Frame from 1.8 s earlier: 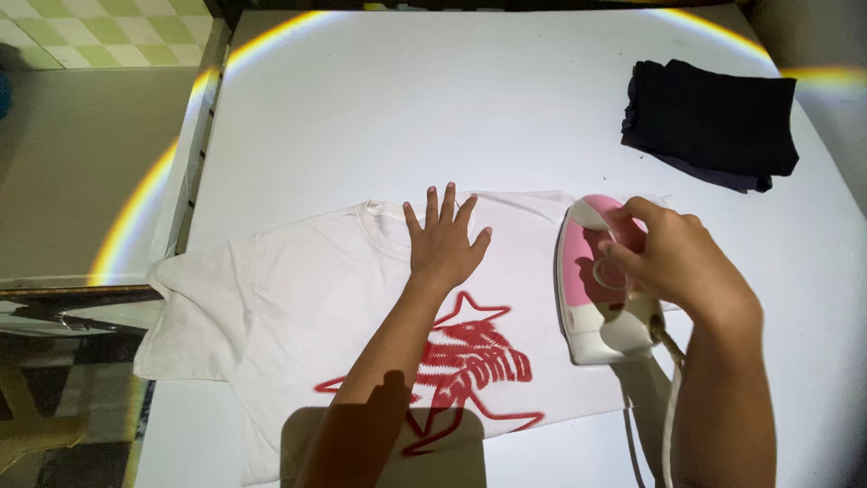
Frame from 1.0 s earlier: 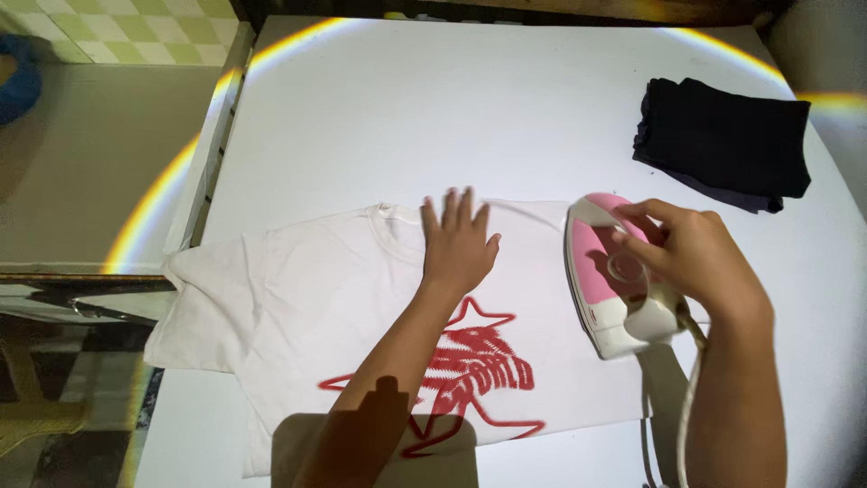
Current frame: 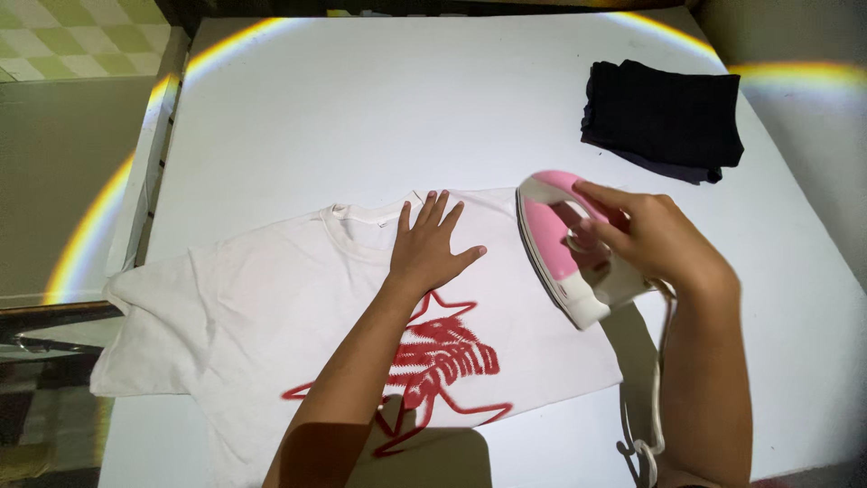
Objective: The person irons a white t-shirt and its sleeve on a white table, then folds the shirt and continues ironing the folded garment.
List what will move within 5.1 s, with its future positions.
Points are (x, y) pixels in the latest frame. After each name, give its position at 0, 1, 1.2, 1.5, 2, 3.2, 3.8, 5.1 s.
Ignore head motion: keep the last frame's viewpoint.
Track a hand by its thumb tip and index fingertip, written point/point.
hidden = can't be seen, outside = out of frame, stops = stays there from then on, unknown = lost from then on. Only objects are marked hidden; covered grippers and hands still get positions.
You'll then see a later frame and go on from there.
pink and white clothes iron: (576, 249) (576, 236) (583, 240) (592, 247) (610, 263) (614, 256) (623, 257) (646, 259)
right hand: (584, 224)/(581, 187) (586, 203)/(582, 170) (597, 213)/(593, 177) (599, 218)/(598, 186) (621, 234)/(617, 202) (627, 229)/(626, 203) (635, 233)/(635, 201) (659, 230)/(662, 204)

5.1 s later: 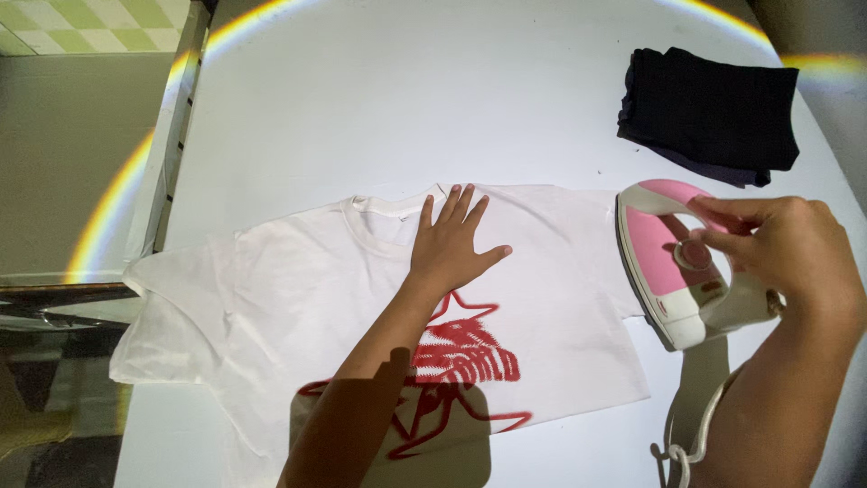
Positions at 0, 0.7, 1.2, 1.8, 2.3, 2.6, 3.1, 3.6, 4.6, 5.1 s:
pink and white clothes iron: (684, 263) (679, 263) (698, 268) (684, 246) (682, 233) (684, 240) (694, 253) (696, 258) (567, 300) (560, 288)
left hand: (511, 253)/(482, 199) (510, 253)/(482, 199) (510, 252)/(482, 199) (507, 250)/(479, 196) (507, 252)/(478, 197) (508, 252)/(478, 197) (509, 254)/(478, 200) (508, 253)/(478, 200) (469, 225)/(461, 189) (466, 219)/(460, 186)
right hand: (700, 234)/(706, 205) (690, 234)/(700, 202) (717, 232)/(724, 202) (700, 217)/(713, 185) (701, 206)/(716, 177) (701, 208)/(713, 183) (712, 219)/(723, 194) (716, 228)/(725, 198) (574, 260)/(569, 235) (557, 263)/(568, 240)

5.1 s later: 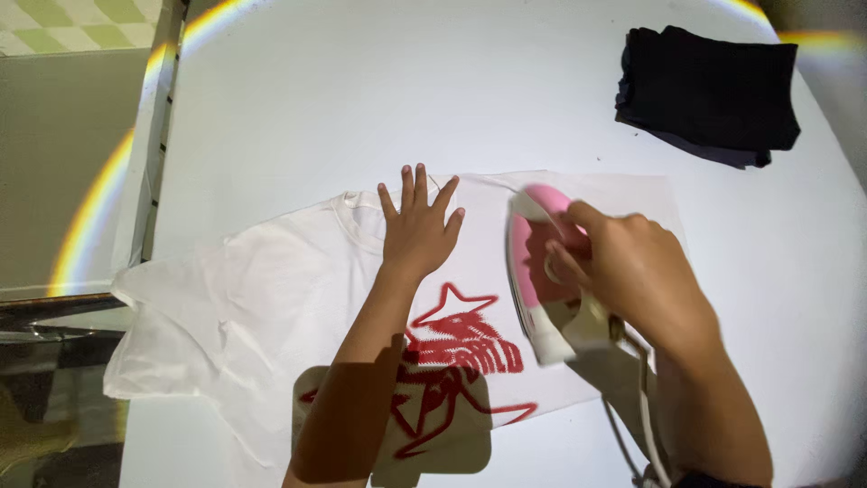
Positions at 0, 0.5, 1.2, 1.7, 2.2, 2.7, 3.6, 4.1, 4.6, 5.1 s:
pink and white clothes iron: (558, 275) (559, 275) (557, 302) (529, 280) (518, 276) (497, 289) (490, 286) (478, 284) (480, 306) (491, 342)
left hand: (459, 211)/(452, 178) (463, 210)/(455, 177) (460, 206)/(451, 172) (428, 206)/(408, 173) (432, 207)/(407, 175) (432, 207)/(407, 174) (428, 206)/(404, 175) (422, 201)/(406, 175) stops
right hand: (553, 250)/(564, 226) (560, 250)/(560, 216) (556, 270)/(540, 227) (527, 246)/(525, 211) (518, 238)/(519, 211) (493, 251)/(493, 230) (491, 249)/(493, 215) (471, 238)/(473, 216) (473, 259)/(470, 244) (484, 311)/(492, 280)

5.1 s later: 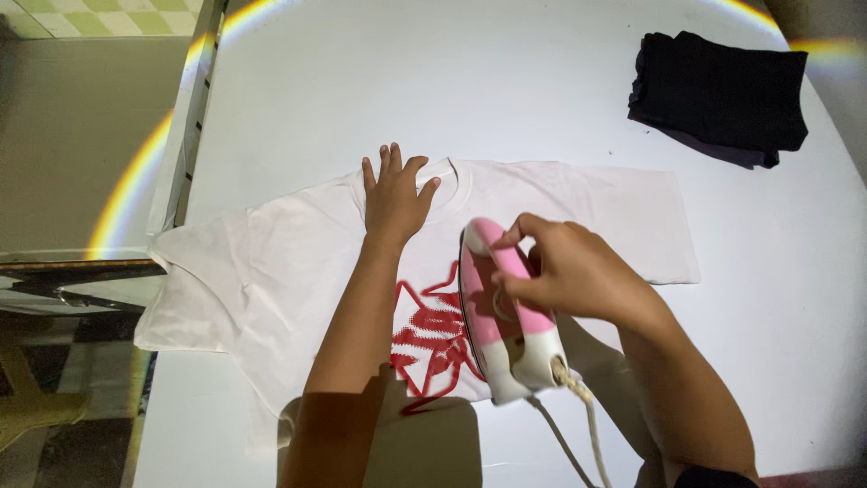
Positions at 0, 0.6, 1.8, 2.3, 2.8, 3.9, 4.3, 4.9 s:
pink and white clothes iron: (507, 310) (494, 279) (470, 274) (478, 313) (484, 292) (669, 154) (661, 194) (661, 194)
left hand: (438, 182)/(424, 161) (437, 181)/(422, 160) (442, 181)/(424, 158) (447, 186)/(426, 161) (446, 186)/(424, 161) (445, 184)/(425, 161) (444, 181)/(423, 159) (411, 156)/(399, 144)
right hand: (501, 280)/(509, 254) (489, 234)/(486, 211) (474, 228)/(469, 207) (479, 271)/(472, 261) (489, 266)/(500, 194) (714, 205)/(747, 192) (747, 223)/(813, 197) (501, 226)/(523, 177)

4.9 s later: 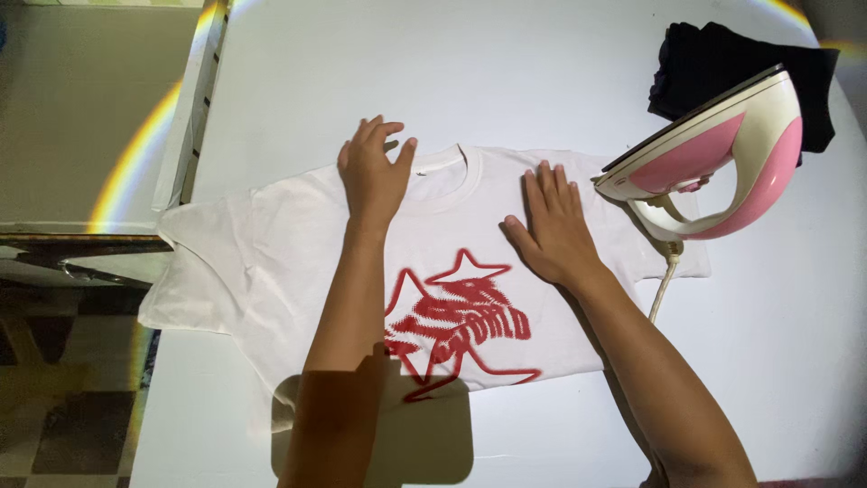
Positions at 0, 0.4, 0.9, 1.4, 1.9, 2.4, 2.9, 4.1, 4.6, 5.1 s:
pink and white clothes iron: (709, 155) (709, 155) (709, 155) (709, 155) (709, 155) (709, 155) (780, 188) (359, 412) (386, 372) (344, 379)
white t-shirt with red star print: (417, 262) (419, 258) (429, 251) (455, 244) (471, 247) (486, 242) stops
left hand: (415, 145)/(402, 132) (407, 153)/(392, 136) (370, 169)/(344, 143) (363, 176)/(339, 144) (319, 172)/(326, 146) (310, 160)/(309, 135) (350, 163)/(337, 134) (428, 194)/(426, 160) stops
right hand: (506, 220)/(530, 170) (512, 211)/(540, 167) (523, 199)/(555, 157) (556, 199)/(593, 157) (579, 210)/(615, 164) (591, 212)/(625, 168) (847, 245)/outside (473, 222)/(488, 174) (470, 245)/(473, 218) (493, 257)/(511, 205)

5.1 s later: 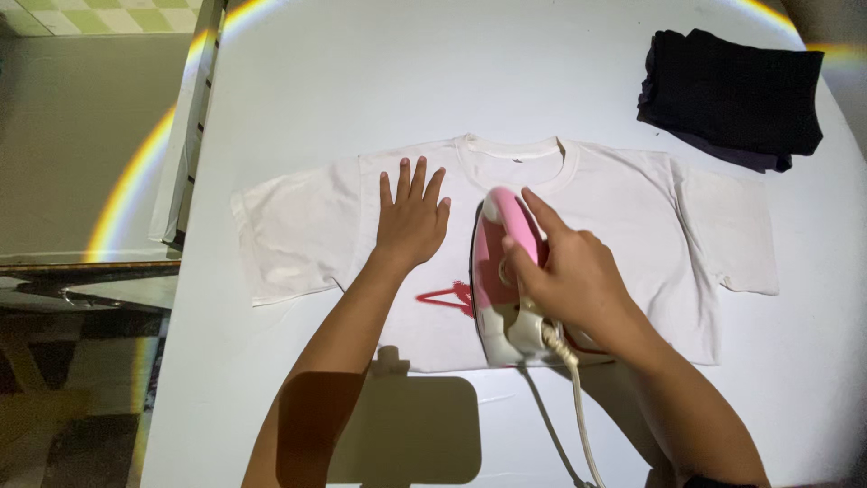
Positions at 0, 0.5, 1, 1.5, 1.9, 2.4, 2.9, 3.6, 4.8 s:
pink and white clothes iron: (511, 278) (514, 283) (513, 283) (509, 302) (500, 286) (470, 277) (439, 262) (441, 233) (412, 268)
left hand: (447, 202)/(439, 169) (450, 207)/(432, 169) (450, 203)/(428, 165) (450, 202)/(430, 164) (449, 203)/(430, 165) (418, 187)/(396, 154) (417, 185)/(393, 152) (401, 183)/(383, 148) (392, 178)/(382, 148)
right hand: (516, 255)/(529, 207) (519, 254)/(527, 204) (520, 248)/(526, 219) (521, 260)/(513, 234) (511, 252)/(497, 233) (491, 247)/(479, 231) (453, 223)/(452, 206) (459, 192)/(454, 150) (437, 216)/(447, 174)

